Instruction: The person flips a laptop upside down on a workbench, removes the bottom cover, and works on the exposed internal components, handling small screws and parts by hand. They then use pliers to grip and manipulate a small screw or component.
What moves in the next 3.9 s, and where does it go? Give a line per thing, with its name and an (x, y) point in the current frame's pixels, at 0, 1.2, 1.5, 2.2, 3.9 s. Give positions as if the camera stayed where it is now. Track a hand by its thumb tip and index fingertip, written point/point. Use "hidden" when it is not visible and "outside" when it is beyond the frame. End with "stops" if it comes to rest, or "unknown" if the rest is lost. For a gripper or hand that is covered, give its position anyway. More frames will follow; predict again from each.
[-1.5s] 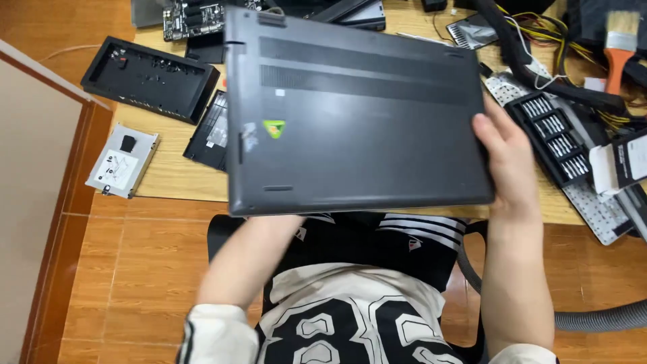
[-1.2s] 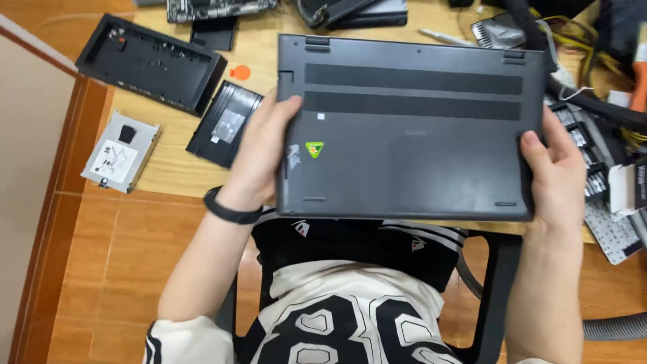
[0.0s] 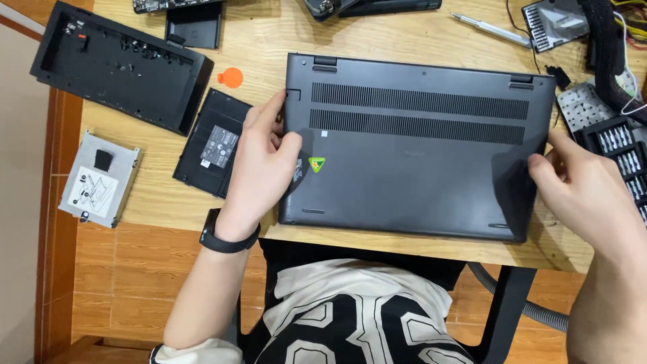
dark gray laptop body: (412, 148) (406, 135) stops
laptop bottom cover: (412, 147) (416, 136) (434, 136) (417, 72) hidden
left hand: (291, 135)/(282, 89) (294, 131)/(289, 89) (293, 128)/(282, 84) (109, 60)/(131, 79) (236, 132)/(234, 124)
right hand: (533, 158)/(540, 146) (566, 156)/(551, 132) (581, 153)/(581, 123) (639, 150)/(621, 146) unknown

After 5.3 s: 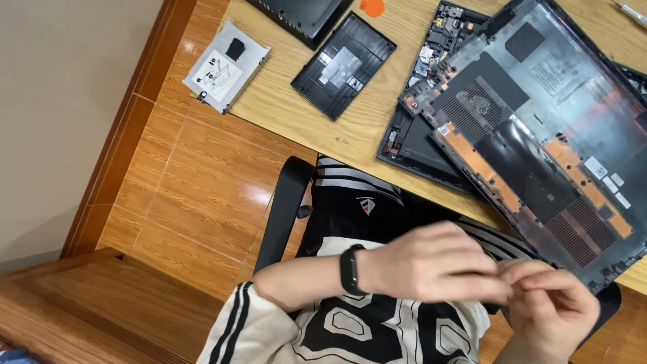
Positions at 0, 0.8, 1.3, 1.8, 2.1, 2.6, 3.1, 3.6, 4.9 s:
laptop bottom cover: (551, 142) (565, 112) (549, 80) (559, 95) (552, 100) (597, 120) (626, 131) outside (629, 124)
left hand: (480, 291)/(505, 286) (479, 217)/(488, 206) (394, 119)/(391, 99) (487, 180)/(500, 167) (517, 215)/(529, 202) (559, 246)/(574, 236) (597, 258)/(623, 247) (632, 246)/outside (600, 241)/outside
right hand: (535, 295)/(522, 291) (520, 273)/(520, 261) (463, 220)/(459, 219) (460, 237)/(480, 246) (529, 288)/(512, 289) (556, 337)/(548, 324) outside (642, 272)/outside (643, 279)/outside

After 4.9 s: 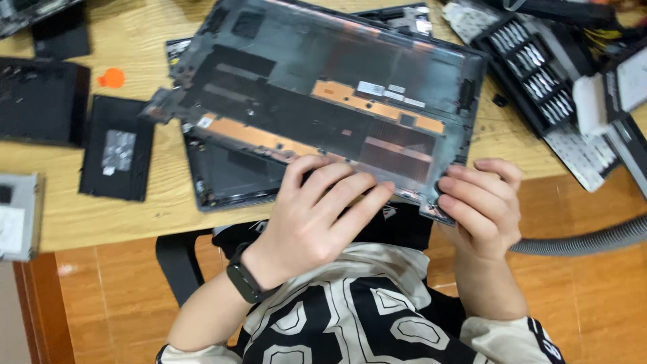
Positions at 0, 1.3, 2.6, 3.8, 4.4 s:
laptop bottom cover: (326, 103) (326, 93) (302, 87) (258, 122) (257, 122)
left hand: (367, 210)/(385, 185) (389, 221)/(385, 207) (398, 184)/(392, 177) (377, 168)/(398, 139) (393, 147)/(397, 139)
right hand: (436, 207)/(453, 205) (406, 209)/(405, 203) (427, 105)/(414, 72) (442, 68)/(433, 66) (444, 106)/(436, 96)

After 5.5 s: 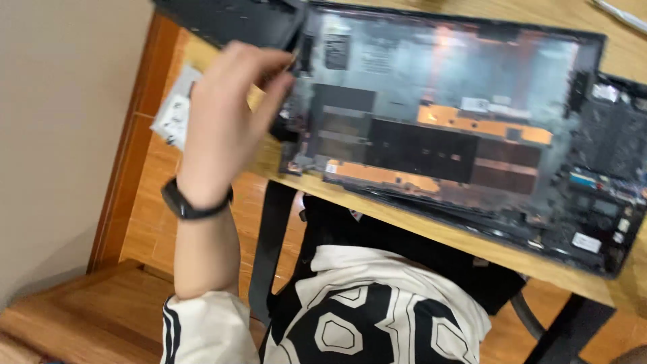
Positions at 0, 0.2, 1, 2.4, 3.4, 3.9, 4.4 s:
laptop bottom cover: (445, 116) (445, 116) (414, 92) (489, 108) (476, 101) stops
left hand: (308, 103)/(308, 83) (260, 90)/(260, 80) (358, 144)/(357, 135) (220, 78)/(219, 60) (264, 64)/(268, 49) (296, 91)/(304, 71) (253, 76)/(257, 57)
right hand: (602, 166)/(588, 160) (590, 159)/(582, 155) (536, 210)/(533, 192) (594, 210)/(594, 205) (612, 215)/(608, 218) (612, 224)/(609, 216) (608, 219)/(608, 223)

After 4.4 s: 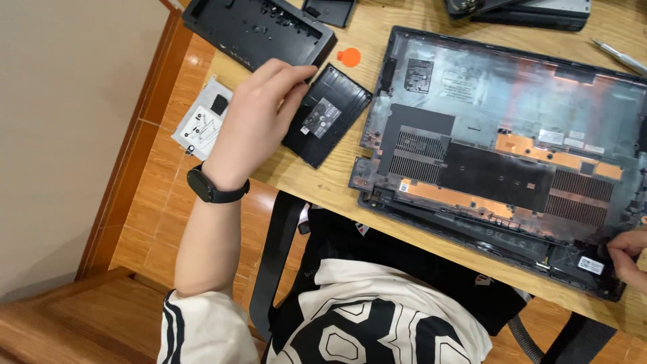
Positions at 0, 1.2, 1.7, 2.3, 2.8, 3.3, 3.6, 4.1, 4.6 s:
left hand: (302, 83)/(309, 67) (273, 96)/(274, 80) (348, 159)/(299, 91) (335, 150)/(289, 85) (328, 148)/(283, 85) (331, 141)/(292, 86) (327, 139)/(291, 87) stops
right hand: (606, 249)/(605, 253) (633, 257)/(631, 258) unknown

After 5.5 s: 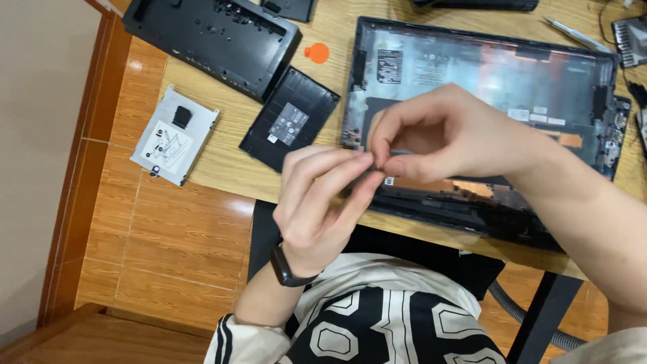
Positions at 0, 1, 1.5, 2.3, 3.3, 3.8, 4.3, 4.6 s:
tiny black screw: (376, 168) (603, 226) (616, 271) hidden (580, 209) (585, 206) (586, 207) (584, 216)
left hand: (377, 173)/(364, 156) (615, 225)/(615, 213) (623, 278)/(607, 265) (615, 260)/(628, 244) (547, 224)/(582, 204) (565, 227)/(583, 209) stops
right hand: (390, 167)/(383, 163) (631, 235)/(617, 223) (605, 278)/(613, 267) outside (593, 214)/(593, 201) (605, 211)/(600, 201) (604, 220)/(602, 206) (595, 230)/(599, 215)

